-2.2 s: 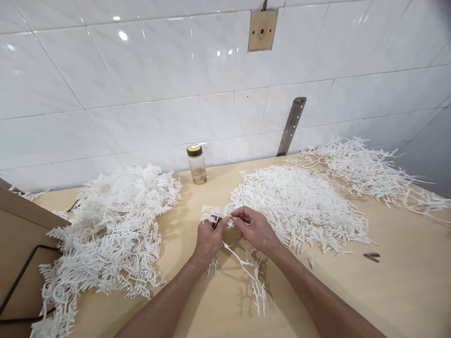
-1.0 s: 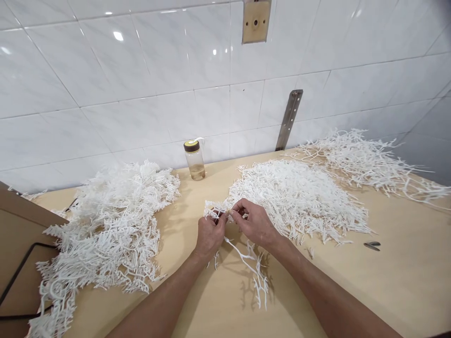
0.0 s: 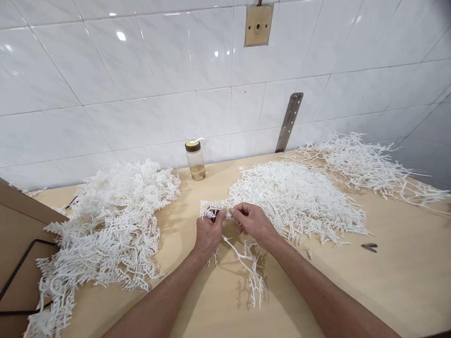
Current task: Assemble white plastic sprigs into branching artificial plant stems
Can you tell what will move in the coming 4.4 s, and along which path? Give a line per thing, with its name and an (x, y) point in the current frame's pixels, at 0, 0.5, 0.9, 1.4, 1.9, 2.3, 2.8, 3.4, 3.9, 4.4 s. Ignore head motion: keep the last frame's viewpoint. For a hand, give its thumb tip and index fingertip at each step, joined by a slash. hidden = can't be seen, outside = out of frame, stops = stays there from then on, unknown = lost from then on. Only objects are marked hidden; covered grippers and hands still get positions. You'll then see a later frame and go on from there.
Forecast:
right hand: (230, 209)/(233, 217) (233, 213)/(234, 214) (232, 210)/(233, 213) (231, 209)/(231, 209) (231, 208)/(231, 211) (229, 211)/(230, 213) (229, 210)/(232, 215) (228, 223)/(232, 226) (237, 207)/(237, 205) (230, 211)/(230, 214)

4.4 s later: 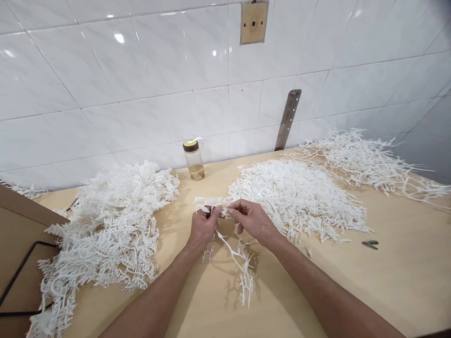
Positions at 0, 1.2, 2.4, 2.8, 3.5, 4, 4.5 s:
white plastic branching stem: (223, 238) (223, 238) (217, 231) (222, 233) (224, 235) (225, 238) (224, 239)
left hand: (223, 206)/(221, 219) (222, 210)/(223, 219) (213, 202)/(214, 212) (219, 203)/(219, 214) (221, 207)/(218, 217) (224, 209)/(225, 216) (226, 211)/(226, 217)
right hand: (228, 210)/(228, 213) (227, 211)/(232, 216) (238, 203)/(239, 204) (225, 212)/(224, 210) (224, 212)/(228, 219) (228, 211)/(230, 216) (228, 213)/(229, 216)

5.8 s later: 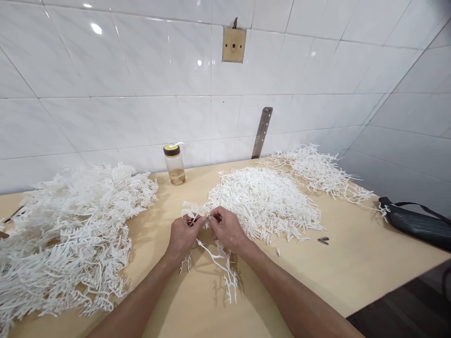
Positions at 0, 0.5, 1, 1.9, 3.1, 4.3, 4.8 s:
right hand: (210, 218)/(209, 220) (210, 217)/(209, 218) (212, 217)/(208, 217) (212, 216)/(208, 218) (207, 216)/(209, 223) (225, 206)/(225, 207) (205, 218)/(205, 225)

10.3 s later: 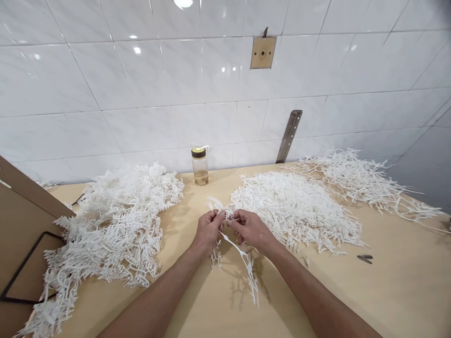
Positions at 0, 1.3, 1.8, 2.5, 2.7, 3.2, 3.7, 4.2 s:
white plastic branching stem: (228, 239) (230, 242) (230, 243) (230, 246) (230, 246) (229, 250) (229, 246) (228, 243)
left hand: (228, 210)/(223, 222) (235, 217)/(230, 223) (234, 219)/(231, 222) (230, 222)/(229, 228) (229, 223)/(228, 229) (231, 225)/(227, 234) (229, 221)/(228, 229) (228, 218)/(226, 226)
right hand: (227, 221)/(230, 224) (237, 214)/(236, 219) (237, 214)/(236, 219) (235, 219)/(232, 224) (235, 222)/(231, 224) (237, 224)/(234, 228) (237, 221)/(231, 225) (233, 219)/(230, 221)

